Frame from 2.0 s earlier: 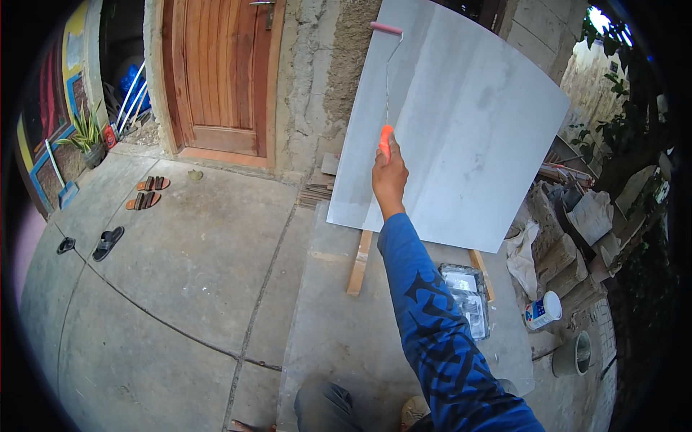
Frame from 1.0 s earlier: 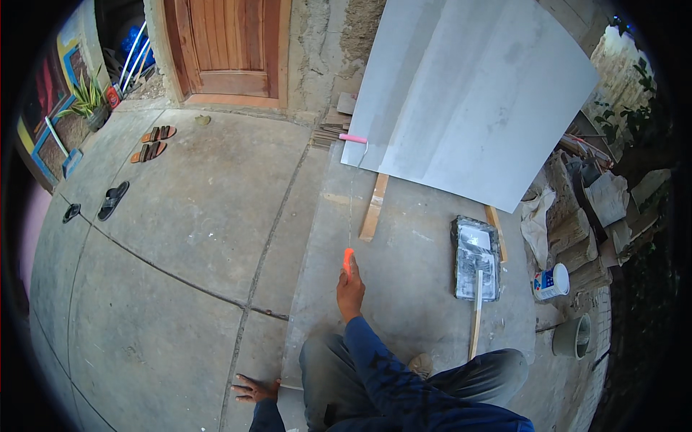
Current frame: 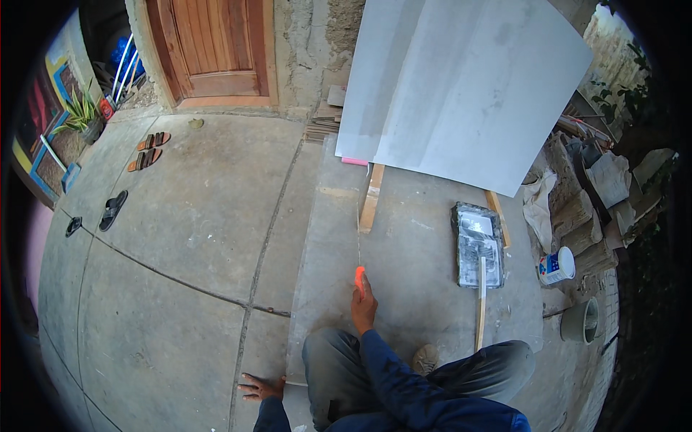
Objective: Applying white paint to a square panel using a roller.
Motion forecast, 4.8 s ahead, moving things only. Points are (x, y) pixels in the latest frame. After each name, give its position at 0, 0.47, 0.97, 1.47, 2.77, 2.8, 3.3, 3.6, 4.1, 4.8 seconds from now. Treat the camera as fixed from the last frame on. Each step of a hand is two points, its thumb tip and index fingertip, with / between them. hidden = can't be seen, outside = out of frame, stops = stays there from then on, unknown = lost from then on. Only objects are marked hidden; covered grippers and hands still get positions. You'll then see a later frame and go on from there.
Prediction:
pink paint roller with orange handle: (359, 229) (359, 227) (371, 177) (388, 99) outside outside (421, 9) (408, 63) (383, 148) (370, 222)
right hand: (356, 288)/(364, 272) (356, 284)/(365, 270) (365, 241)/(374, 224) (382, 166)/(391, 148) (433, 26)/(440, 16) (434, 25)/(440, 16) (426, 60)/(435, 47) (409, 125)/(419, 109) (381, 214)/(389, 196) (366, 278)/(375, 261)

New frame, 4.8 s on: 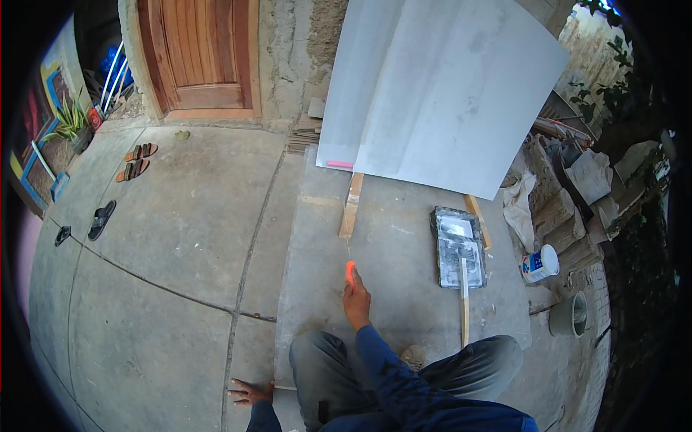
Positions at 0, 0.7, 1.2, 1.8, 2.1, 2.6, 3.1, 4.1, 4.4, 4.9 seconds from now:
pink paint roller with orange handle: (348, 229) outside outside (354, 71) (336, 125) (325, 207) (321, 237) (493, 267) (490, 294) (486, 280)
right hand: (347, 284)/(355, 267) (389, 24)/(390, 36) (380, 19)/(378, 35) (347, 126)/(349, 138) (334, 183)/(338, 190) (321, 261)/(324, 266) (322, 285)/(323, 293) (513, 310)/(511, 319) (499, 327)/(498, 335) (494, 313)/(495, 320)

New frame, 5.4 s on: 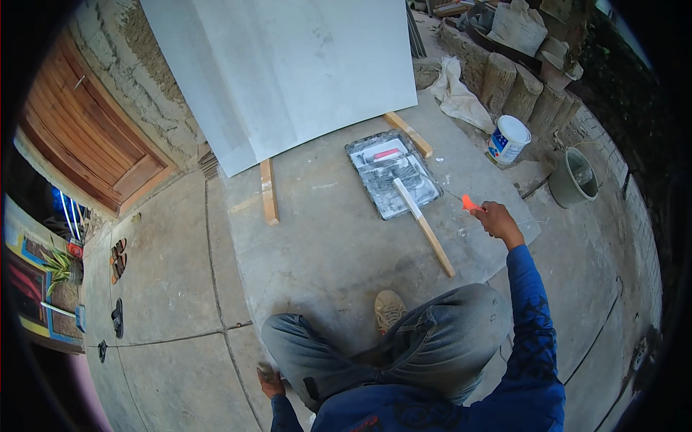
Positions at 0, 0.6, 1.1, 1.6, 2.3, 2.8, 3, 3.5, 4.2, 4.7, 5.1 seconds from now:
right hand: (473, 210)/(484, 218) (467, 203)/(478, 211) (467, 205)/(477, 210) (486, 211)/(497, 219) (469, 201)/(480, 208) (467, 200)/(479, 206) (470, 195)/(482, 203) (467, 201)/(481, 211) (464, 204)/(477, 214) (478, 203)/(491, 210) (491, 204)/(503, 211)

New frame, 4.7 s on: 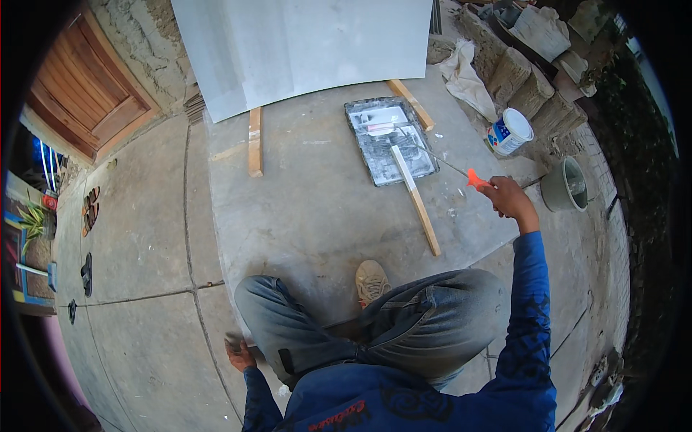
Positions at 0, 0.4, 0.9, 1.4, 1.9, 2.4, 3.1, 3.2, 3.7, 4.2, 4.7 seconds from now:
pink paint roller with orange handle: (441, 160) (449, 161) (445, 160) (422, 147) (440, 160) (433, 157) (441, 161) (436, 121) outside outside outside
left hand: (242, 342)/(224, 338) (239, 346)/(221, 341) (242, 338)/(224, 332) (242, 345)/(223, 341) (243, 340)/(225, 335) (242, 343)/(224, 339) (231, 341)/(212, 346) (231, 337)/(214, 344) (238, 324)/(222, 334) (237, 327)/(222, 337) unknown
right hand: (480, 187)/(491, 197) (493, 191)/(503, 200) (482, 190)/(491, 200) (453, 179)/(462, 185) (476, 190)/(484, 197) (466, 190)/(476, 195) (473, 225)/(471, 235) (474, 197)/(472, 205) outside/(318, 5) outside outside

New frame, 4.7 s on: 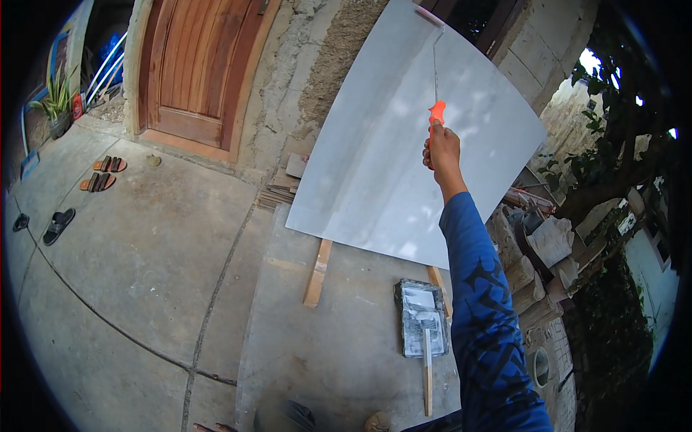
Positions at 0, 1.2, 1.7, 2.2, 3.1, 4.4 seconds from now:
pink paint roller with orange handle: (436, 79) (437, 75) (432, 85) (406, 120) (356, 207) (311, 308)
right hand: (435, 122)/(431, 136) (440, 114)/(434, 129) (432, 128)/(426, 142) (401, 169)/(397, 183) (349, 266)/(348, 275) (309, 359)/(309, 364)

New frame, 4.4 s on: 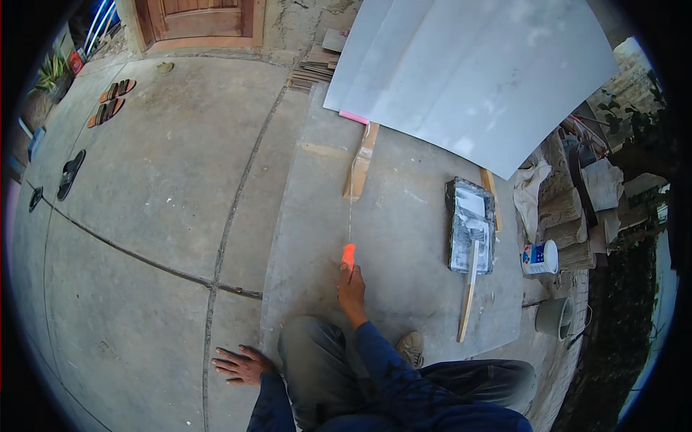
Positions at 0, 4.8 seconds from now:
pink paint roller with orange handle: (350, 203) (407, 121)
right hand: (344, 264)/(344, 269) (398, 187)/(397, 195)

